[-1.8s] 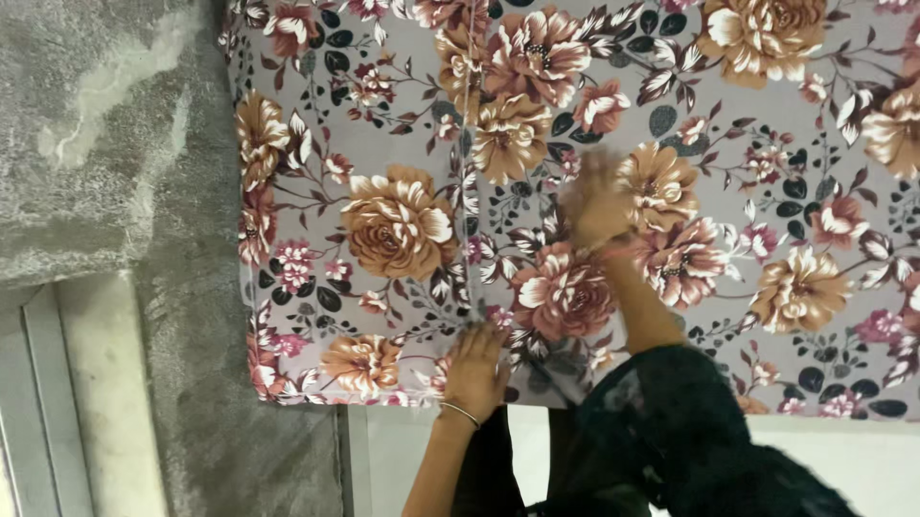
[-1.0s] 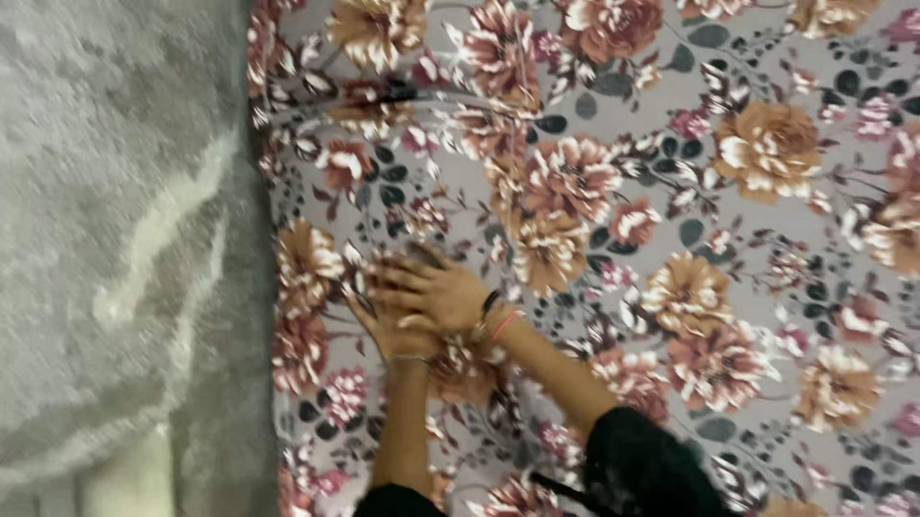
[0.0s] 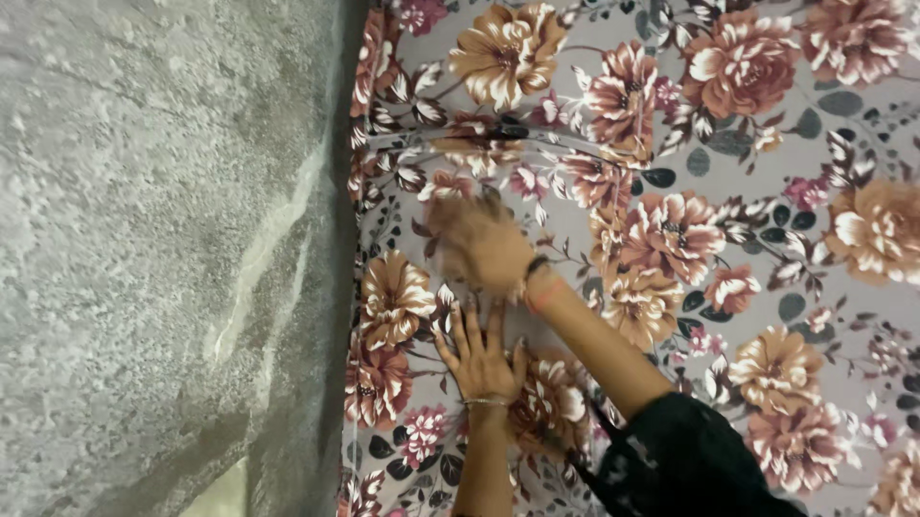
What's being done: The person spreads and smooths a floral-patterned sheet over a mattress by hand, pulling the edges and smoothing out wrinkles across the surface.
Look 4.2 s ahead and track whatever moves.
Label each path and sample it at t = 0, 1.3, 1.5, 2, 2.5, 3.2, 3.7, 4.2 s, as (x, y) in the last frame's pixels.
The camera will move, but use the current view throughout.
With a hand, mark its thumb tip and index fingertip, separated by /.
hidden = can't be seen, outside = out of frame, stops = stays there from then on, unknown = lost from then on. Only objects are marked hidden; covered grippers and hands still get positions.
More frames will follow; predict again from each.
floral pillow: (482, 345) (482, 345) (482, 345) (492, 354) (504, 340) (523, 343) stops
left hand: (520, 340)/(496, 299) outside outside outside outside outside outside outside
right hand: (455, 242)/(452, 201) outside outside outside outside outside outside outside

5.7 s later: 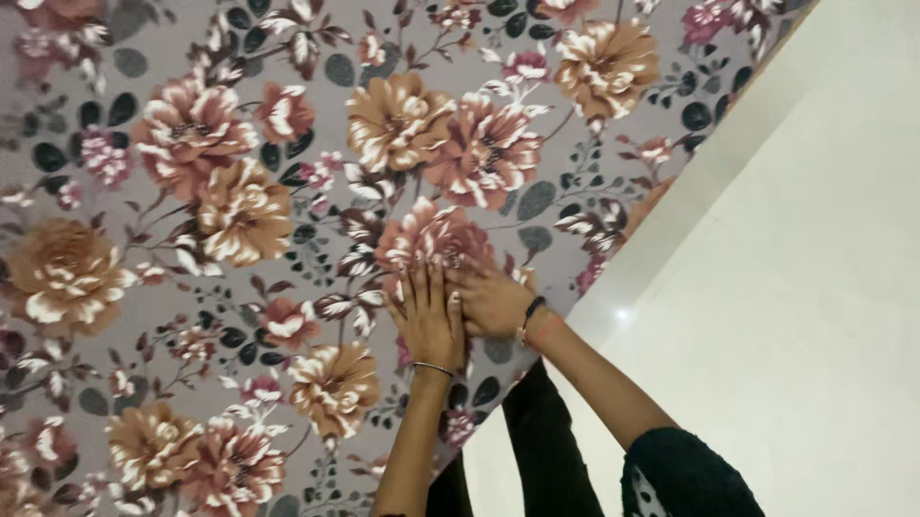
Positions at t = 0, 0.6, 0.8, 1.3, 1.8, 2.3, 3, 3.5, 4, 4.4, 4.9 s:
floral bed sheet: (316, 215) (316, 215) (316, 215) (316, 215) (316, 215) (316, 215) (312, 178) (314, 183) (305, 186) (325, 247) (325, 247)
left hand: (456, 294)/(433, 259) (568, 210)/(533, 177) (508, 283)/(476, 253) (474, 361)/(438, 342) (467, 331)/(439, 301) (586, 191)/(565, 148) (605, 172)/(577, 125) (628, 150)/(607, 101) (631, 147)/(609, 97) (627, 141)/(611, 95) (511, 204)/(468, 182)
right hand: (467, 327)/(457, 297) (577, 207)/(559, 170) (580, 190)/(595, 149) (441, 346)/(423, 318) (466, 321)/(447, 286) (586, 157)/(595, 113) (634, 96)/(642, 83) (645, 94)/(659, 75) (651, 116)/(654, 123) (631, 130)/(647, 86) (574, 117)/(592, 74)

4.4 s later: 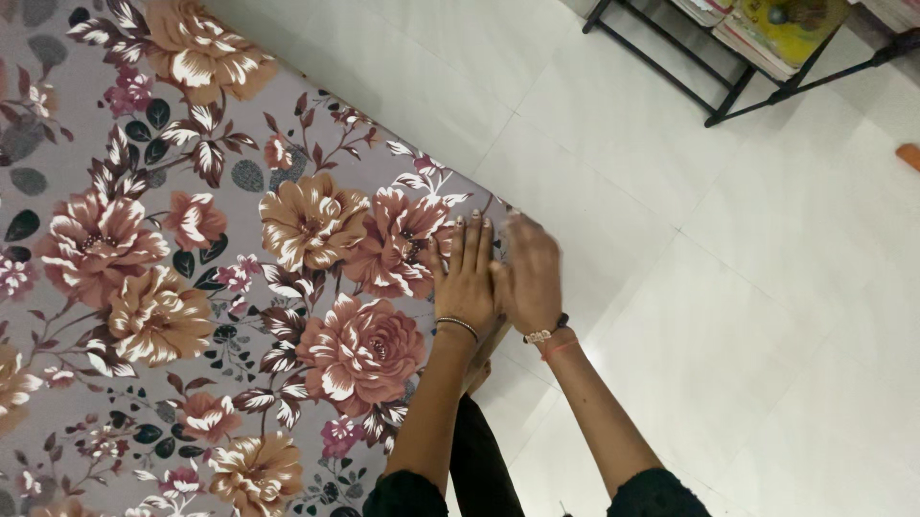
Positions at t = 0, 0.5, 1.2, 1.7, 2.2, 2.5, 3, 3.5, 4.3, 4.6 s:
left hand: (502, 265)/(483, 218) (382, 330)/(335, 310) (378, 427)/(329, 416) (391, 494)/(341, 483) outside outside outside outside outside outside
right hand: (495, 264)/(508, 223) (441, 246)/(456, 204) (440, 364)/(428, 338) (418, 458)/(393, 422) (371, 507)/(343, 475) outside outside outside outside outside

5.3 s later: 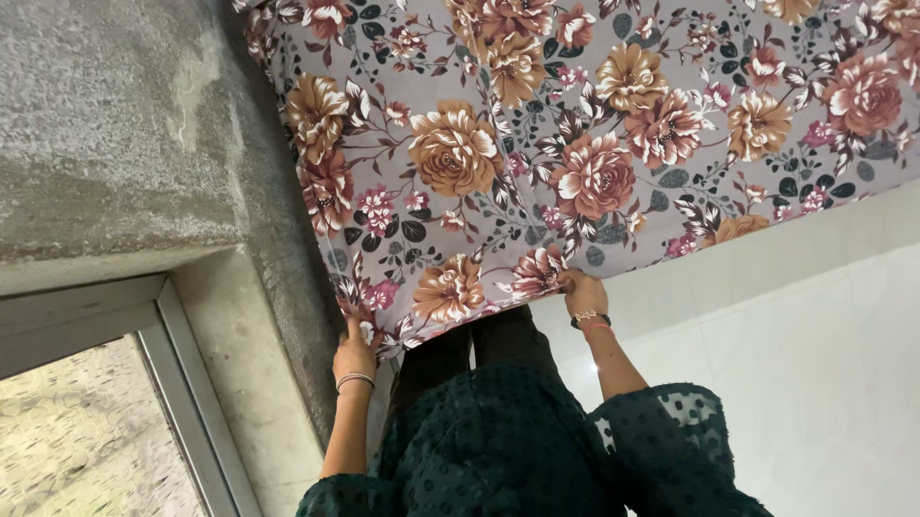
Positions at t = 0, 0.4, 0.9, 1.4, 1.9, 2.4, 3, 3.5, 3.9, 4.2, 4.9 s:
floral pillow: (417, 136) (415, 132) (412, 141) (412, 141) (412, 141) (412, 141) (412, 141) (347, 10) (355, 31) (358, 27) outside
left hand: (379, 336)/(356, 312) (391, 327)/(385, 314) (413, 330)/(409, 313) (413, 273)/(403, 218) (349, 86)/(325, 48) outside outside outside outside outside outside
right hand: (570, 282)/(561, 278) (571, 283)/(567, 266) (546, 302)/(530, 287) (488, 264)/(471, 226) (391, 86)/(380, 52) outside outside outside outside outside outside

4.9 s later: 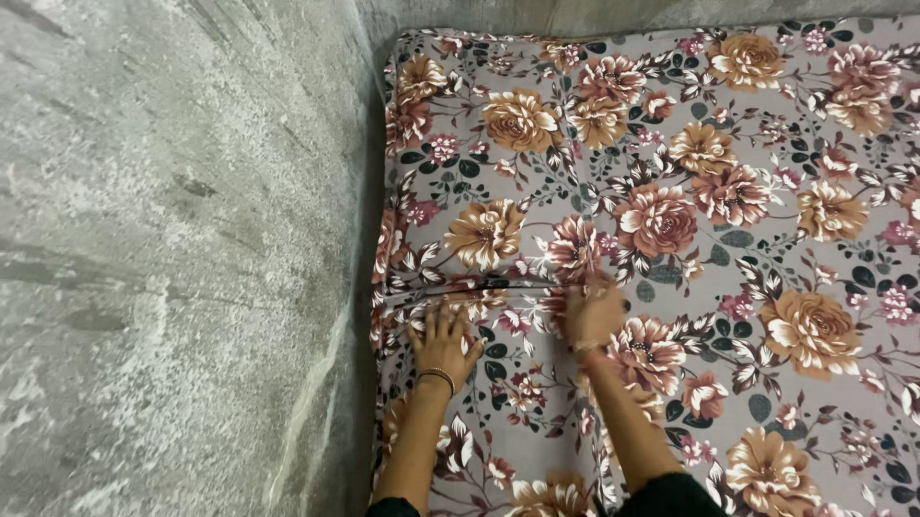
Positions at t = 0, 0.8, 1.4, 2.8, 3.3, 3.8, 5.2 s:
floral pillow: (489, 431) (488, 458) (491, 456) outside outside (496, 509) (496, 499)
left hand: (479, 345)/(462, 308) (388, 338)/(352, 323) (369, 326)/(372, 316) outside outside outside outside
right hand: (573, 290)/(589, 274) (478, 366)/(487, 334) (448, 406)/(446, 368) outside outside outside outside

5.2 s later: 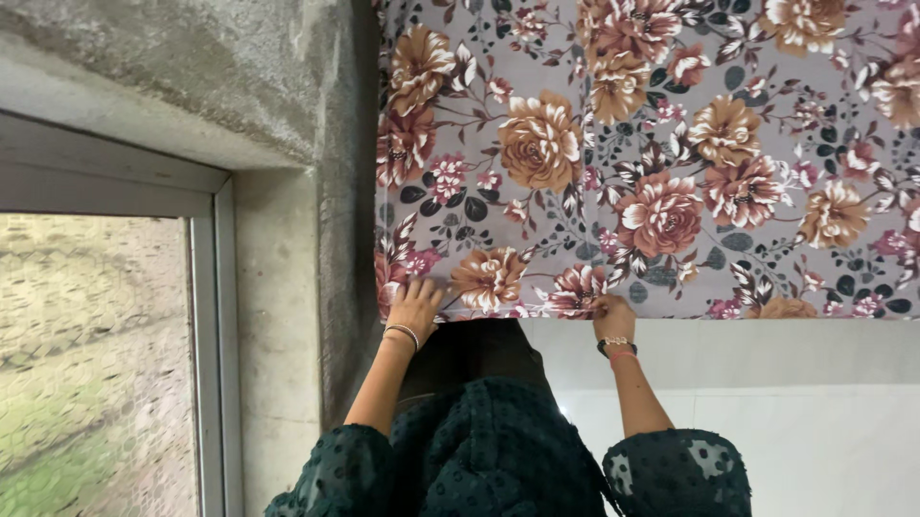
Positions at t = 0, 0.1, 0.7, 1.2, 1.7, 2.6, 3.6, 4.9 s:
floral pillow: (492, 129) (494, 127) (503, 116) (482, 111) stops
left hand: (435, 323)/(438, 289) (429, 325)/(438, 293) (436, 304)/(442, 292) (512, 234)/(527, 196) (569, 217)/(573, 184) (763, 146)/(749, 120) outside outside
right hand: (601, 306)/(595, 300) (604, 307)/(598, 302) (612, 309)/(606, 308) (579, 285)/(579, 240) (614, 253)/(627, 233) (801, 153)/(799, 133) outside outside

